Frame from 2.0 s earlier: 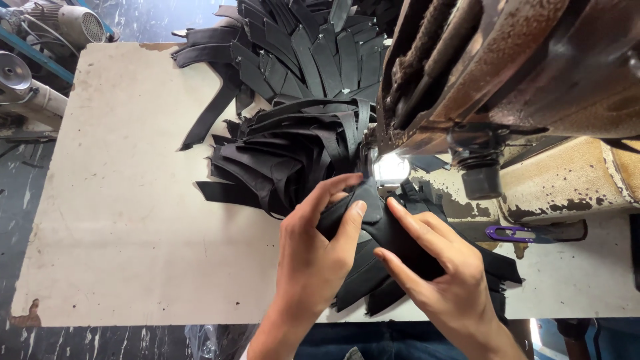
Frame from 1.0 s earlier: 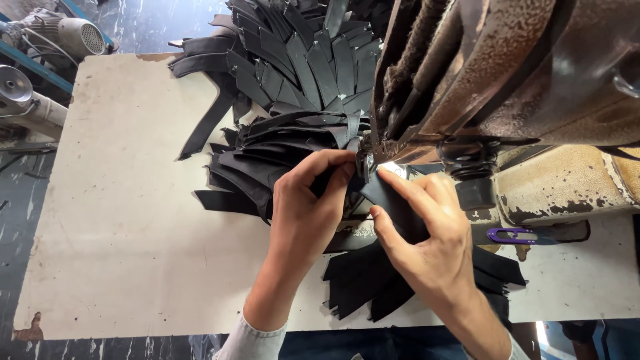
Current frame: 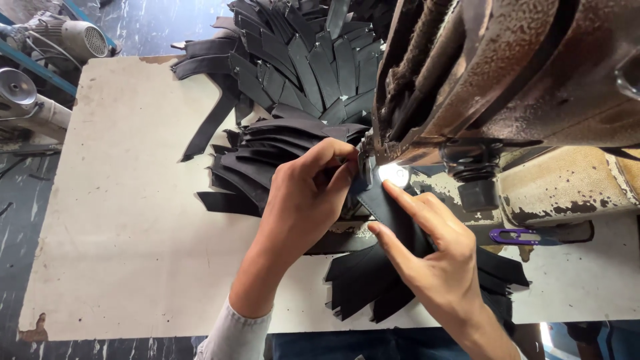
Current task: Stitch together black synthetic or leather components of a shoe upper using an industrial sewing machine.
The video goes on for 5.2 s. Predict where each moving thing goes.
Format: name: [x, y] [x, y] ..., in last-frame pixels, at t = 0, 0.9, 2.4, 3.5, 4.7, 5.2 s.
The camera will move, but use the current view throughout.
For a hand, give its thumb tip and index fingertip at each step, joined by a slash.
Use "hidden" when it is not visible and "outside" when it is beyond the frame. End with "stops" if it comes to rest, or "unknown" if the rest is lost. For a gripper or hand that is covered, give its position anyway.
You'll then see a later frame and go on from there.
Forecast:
black Y-shaped shoe upper piece: [372, 192] [350, 171] hidden hidden hidden hidden
black Y-shaped shoe upper piece: hidden [417, 235] [379, 291] [370, 209] [371, 181] [372, 199]
left hand: [347, 177]/[357, 168] [369, 207]/[355, 171] [369, 237]/[361, 192] [352, 197]/[358, 171] [356, 193]/[358, 176] [349, 179]/[357, 162]
right hand: [374, 232]/[383, 183] [440, 203]/[438, 169] [379, 319]/[385, 273] [375, 245]/[382, 195] [391, 204]/[407, 169] [398, 233]/[382, 198]

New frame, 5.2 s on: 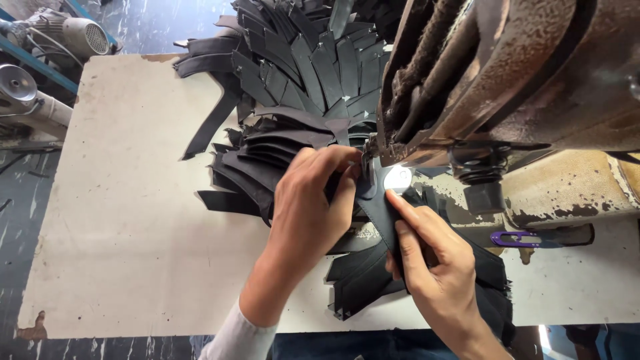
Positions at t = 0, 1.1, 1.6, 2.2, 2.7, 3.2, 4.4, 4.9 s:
black Y-shaped shoe upper piece: [373, 198] [365, 174] [350, 149] hidden hidden hidden hidden hidden
black Y-shaped shoe upper piece: [420, 241] [420, 241] [420, 238] [401, 303] [386, 270] [378, 224] [381, 178] [369, 200]
left hand: [350, 178]/[359, 161] [371, 205]/[358, 169] [384, 222]/[361, 178] [389, 249]/[389, 205] [366, 200]/[363, 159] [362, 221]/[359, 191] [355, 186]/[364, 166] [347, 177]/[352, 158]
right hand: [398, 233]/[383, 197] [405, 171]/[405, 169] [427, 258]/[426, 225] [388, 322]/[398, 282] [380, 296]/[386, 246] [386, 267]/[392, 213] [392, 203]/[398, 166] [380, 232]/[378, 191]

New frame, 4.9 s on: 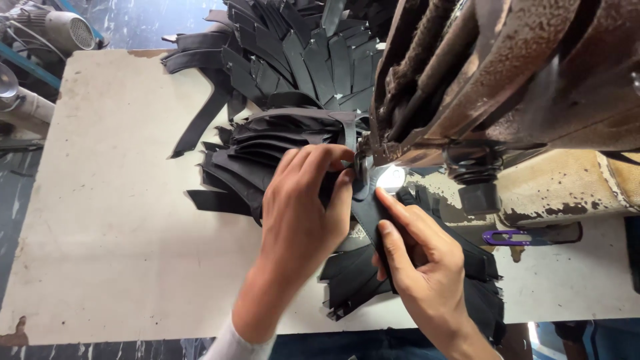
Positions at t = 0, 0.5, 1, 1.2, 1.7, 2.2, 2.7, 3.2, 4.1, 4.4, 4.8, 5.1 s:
black Y-shaped shoe upper piece: [366, 202] [373, 191] [364, 180] [344, 171] [332, 141] hidden hidden hidden hidden hidden hidden hidden
black Y-shaped shoe upper piece: [414, 240] [414, 240] [414, 240] [414, 240] [407, 234] [400, 291] [379, 285] [376, 240] [359, 206] [358, 193] [361, 187] [357, 213]
left hand: [343, 178]/[348, 158] [347, 177]/[359, 168] [363, 207]/[355, 173] [365, 209]/[349, 173] [387, 238]/[368, 201] [392, 255]/[389, 223] [363, 223]/[358, 181] [361, 231]/[357, 201] [347, 179]/[352, 155] [341, 177]/[354, 164] [350, 195]/[354, 178] [349, 198]/[346, 176]
right hand: [377, 233]/[374, 192] [380, 217]/[383, 174] [410, 176]/[404, 169] [418, 187]/[416, 166] [417, 256]/[414, 219] [392, 320]/[401, 276] [375, 310]/[383, 263] [382, 281]/[388, 224] [357, 231]/[376, 183] [369, 219]/[375, 175] [391, 200]/[391, 168] [374, 240]/[375, 195]

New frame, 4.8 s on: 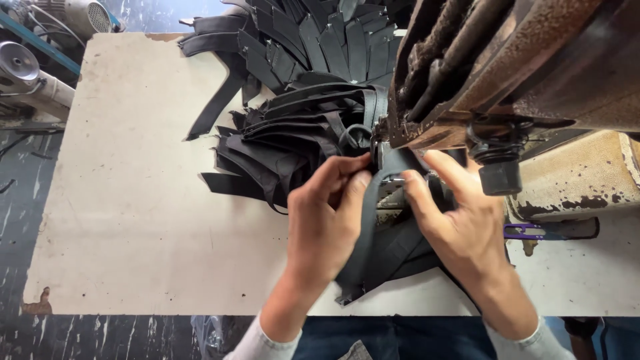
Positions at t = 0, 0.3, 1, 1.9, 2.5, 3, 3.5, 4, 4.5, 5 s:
black Y-shaped shoe upper piece: [386, 165] [381, 193] [396, 162] [368, 138] hidden hidden hidden hidden hidden hidden
black Y-shaped shoe upper piece: hidden hidden hidden [432, 214] [441, 248] [393, 270] [390, 232] [392, 191] [398, 172] [387, 169]
left hand: [365, 179]/[370, 161] [365, 181]/[363, 158] [359, 160]/[373, 152] [382, 181]/[371, 149] [419, 266]/[414, 233] [380, 209]/[374, 160] [376, 208]/[371, 170] [369, 181]/[372, 154] [366, 157]/[379, 142] [365, 170]/[374, 153]
right hand: [407, 185]/[409, 152] [387, 225]/[391, 179] [403, 195]/[400, 152] [439, 230]/[438, 190] [446, 275]/[453, 237] [385, 303]/[401, 255] [394, 272]/[403, 216] [394, 238]/[404, 180] [387, 214]/[404, 165] [406, 194]/[403, 152]

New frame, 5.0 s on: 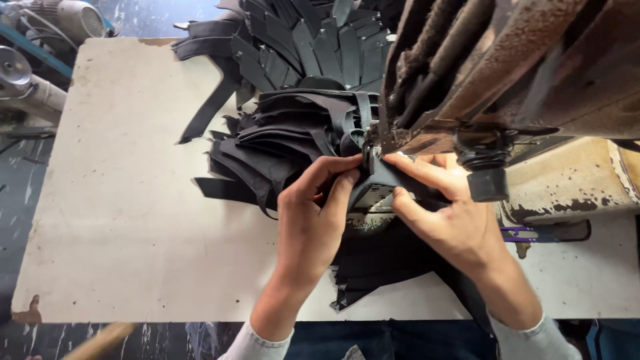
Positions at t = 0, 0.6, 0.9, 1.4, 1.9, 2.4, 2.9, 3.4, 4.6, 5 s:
black Y-shaped shoe upper piece: [377, 176] [370, 209] [372, 190] [374, 187] [379, 168] [372, 170] [354, 147] [359, 137] hidden hidden
left hand: [356, 178]/[365, 161] [358, 197]/[354, 175] [349, 168]/[356, 146] [355, 164]/[363, 157] [357, 170]/[369, 160] [376, 197]/[363, 162] [378, 196]/[363, 157] [415, 254]/[401, 211] unknown
right hand: [398, 200]/[394, 159] [383, 233]/[382, 194] [392, 226]/[384, 186] [377, 220]/[385, 174] [400, 189]/[400, 158] [407, 202]/[398, 171] [413, 225]/[389, 184] [413, 224]/[389, 180] [428, 245]/[435, 216] [442, 241]/[450, 212]

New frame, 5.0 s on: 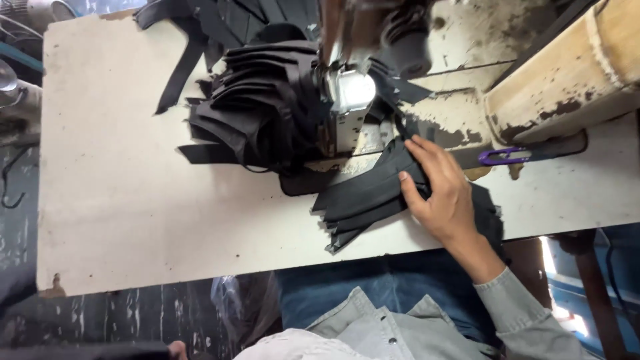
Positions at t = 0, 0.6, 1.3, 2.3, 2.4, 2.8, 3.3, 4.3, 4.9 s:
black Y-shaped shoe upper piece: [398, 176] [406, 182] [342, 232] [317, 157] [319, 150] [313, 124] [312, 112] [306, 122] [306, 116]
right hand: [400, 175]/[404, 145] [404, 201]/[421, 159] [338, 251]/[345, 211] [329, 199]/[329, 142] [328, 190]/[329, 132] [319, 161]/[321, 105] [314, 143]/[320, 92] [321, 152]/[313, 112] [310, 151]/[312, 102]

